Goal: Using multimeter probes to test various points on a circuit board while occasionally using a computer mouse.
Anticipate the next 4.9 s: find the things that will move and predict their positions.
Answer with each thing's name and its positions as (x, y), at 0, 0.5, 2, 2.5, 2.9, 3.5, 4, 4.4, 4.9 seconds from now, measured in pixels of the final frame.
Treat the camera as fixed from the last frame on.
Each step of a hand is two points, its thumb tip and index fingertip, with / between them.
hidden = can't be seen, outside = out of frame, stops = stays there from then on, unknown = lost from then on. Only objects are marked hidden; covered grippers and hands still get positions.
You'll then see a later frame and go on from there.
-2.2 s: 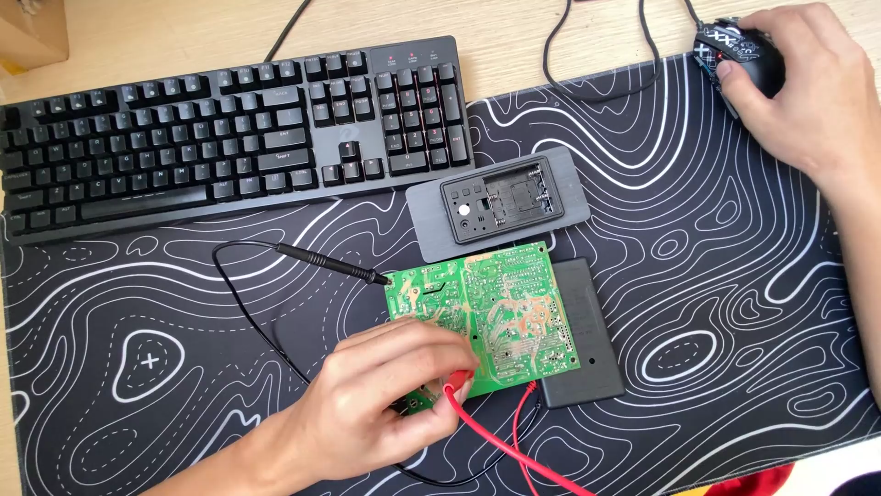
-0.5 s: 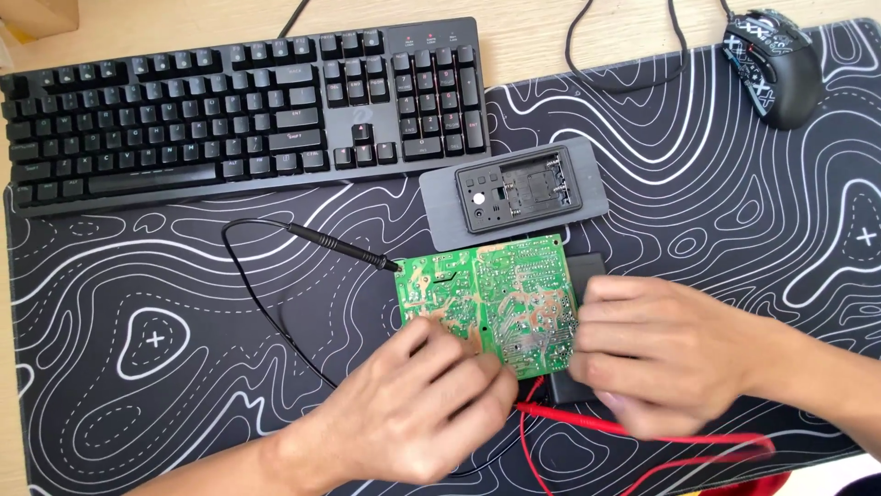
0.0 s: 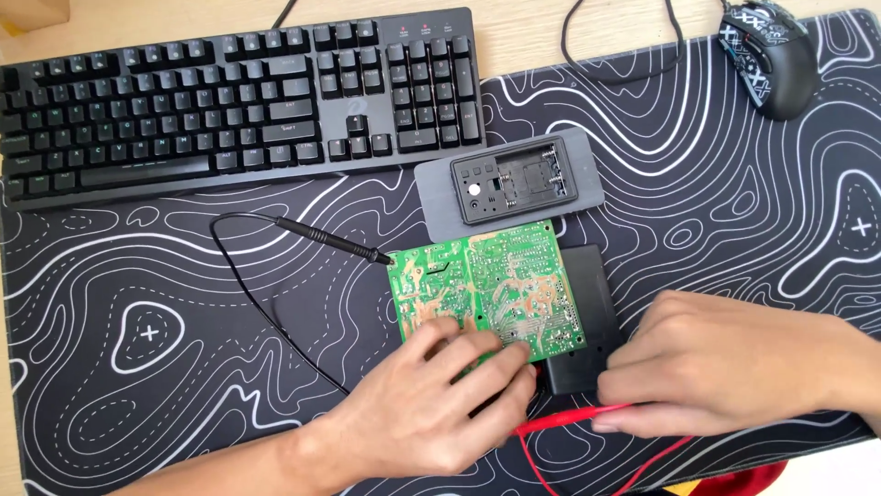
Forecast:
red multimeter probe: (567, 416) (571, 413) (615, 290) (607, 295) (604, 314) (597, 320) (607, 330) (604, 345) (608, 321)
left hand: (521, 382)/(521, 377) (520, 458)/(498, 419) (399, 252)/(368, 336) stops
right hand: (599, 430)/(647, 403) (588, 308)/(559, 314) (594, 294)/(568, 281) (580, 294)/(562, 291) (573, 312)/(551, 312) (570, 321)/(550, 314) (575, 329)/(559, 326) (576, 339)/(560, 342) (579, 317)/(562, 319)

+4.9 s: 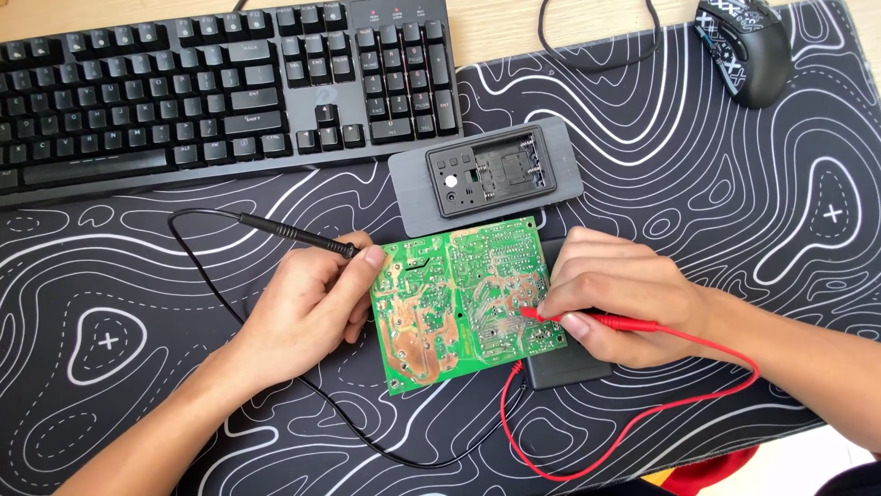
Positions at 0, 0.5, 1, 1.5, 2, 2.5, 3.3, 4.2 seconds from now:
red multimeter probe: (589, 318) (592, 329) (592, 338) (592, 331) (594, 306) (592, 314) stops
left hand: (379, 250)/(349, 337) (378, 252)/(351, 335) (378, 252)/(351, 335) (378, 254)/(352, 336) (377, 255)/(352, 335) (368, 267)/(362, 322) (367, 228)/(366, 262) (350, 237)/(360, 279)
right hand: (560, 315)/(543, 317) (565, 328)/(545, 328) (563, 338)/(545, 340) (565, 329)/(547, 334) (567, 306)/(548, 305) (565, 313)/(544, 313) stops

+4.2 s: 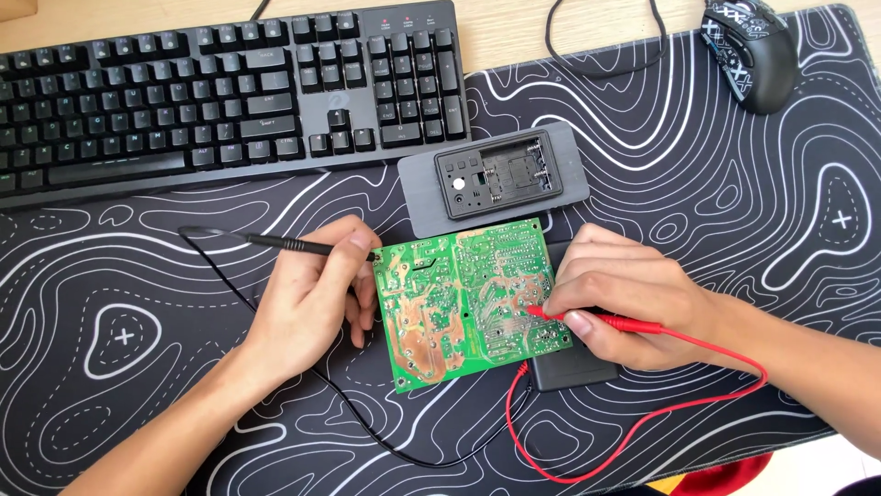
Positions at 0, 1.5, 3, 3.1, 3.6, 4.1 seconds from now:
red multimeter probe: (595, 318) (596, 294) (588, 309) (590, 310) (581, 314) (580, 317)
black multimeter probe: (306, 247) (310, 276) stops
left hand: (361, 237)/(370, 279) (373, 256)/(374, 283) stops
right hand: (568, 315)/(547, 315) (569, 290)/(549, 287) (563, 312)/(543, 304) (565, 311)/(546, 306) (556, 315)/(537, 310) (556, 320)/(538, 312)

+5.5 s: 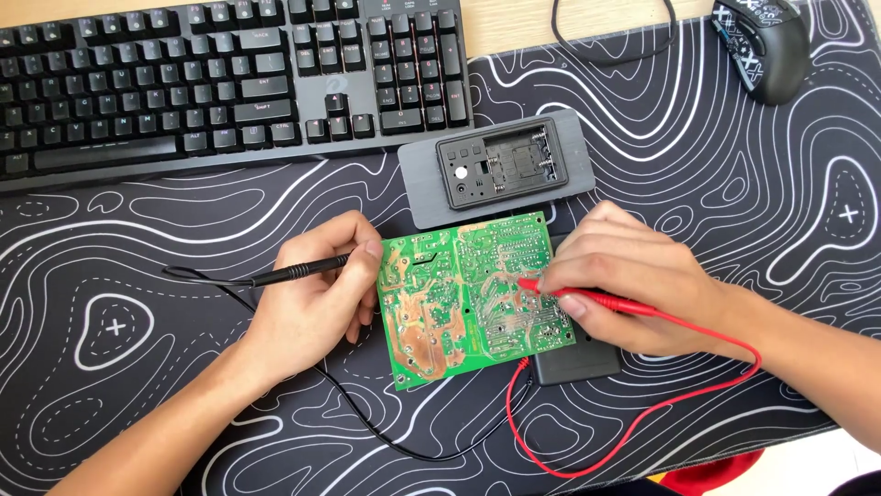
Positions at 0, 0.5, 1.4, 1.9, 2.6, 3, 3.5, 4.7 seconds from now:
red multimeter probe: (589, 296) (588, 310) (591, 284) (589, 330) (587, 319) (584, 320) (586, 325) (588, 265)
right hand: (562, 300)/(543, 292) (562, 314)/(538, 306) (565, 289)/(547, 282) (553, 353)/(541, 330) (544, 330)/(542, 318) (537, 323)/(539, 317) (541, 328)/(539, 314) (566, 271)/(550, 256)

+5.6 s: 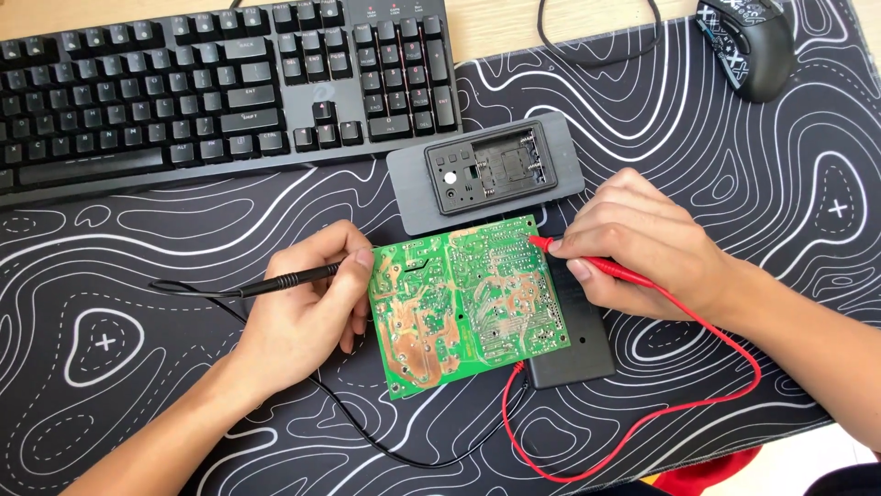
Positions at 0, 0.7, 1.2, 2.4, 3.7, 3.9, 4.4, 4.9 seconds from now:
red multimeter probe: (593, 262) (566, 274) (574, 269) (576, 265) (582, 262) (579, 262) (582, 259) (587, 262)
right hand: (570, 265)/(559, 254) (548, 284)/(533, 261) (556, 274)/(540, 260) (559, 273)/(544, 256) (563, 270)/(540, 252) (563, 269)/(539, 251) stops

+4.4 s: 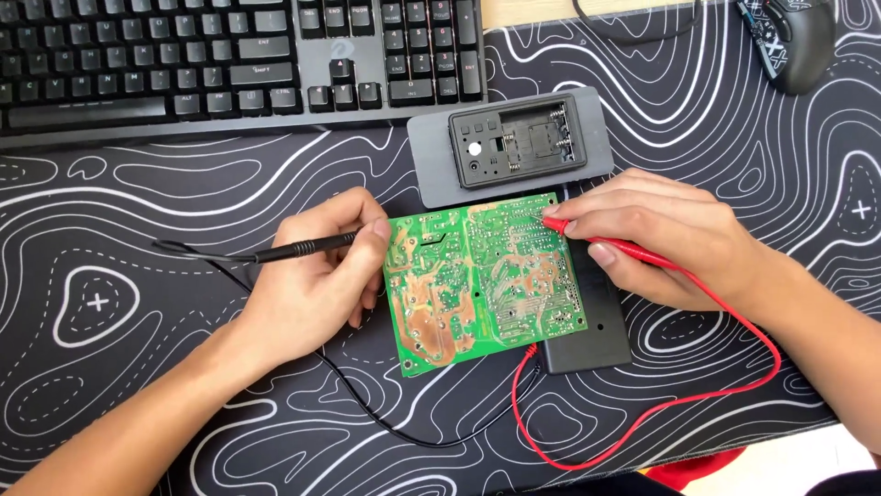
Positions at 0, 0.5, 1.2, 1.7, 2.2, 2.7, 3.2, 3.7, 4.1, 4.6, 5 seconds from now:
red multimeter probe: (611, 242) (617, 245) (620, 267) (618, 273) (615, 268) (615, 274) stops
right hand: (595, 245)/(568, 234) (597, 248)/(570, 237) (599, 271)/(580, 256) (603, 277)/(579, 263) (595, 271)/(575, 254) (592, 275)/(573, 261) (594, 273)/(578, 257) (594, 277)/(576, 265) stops

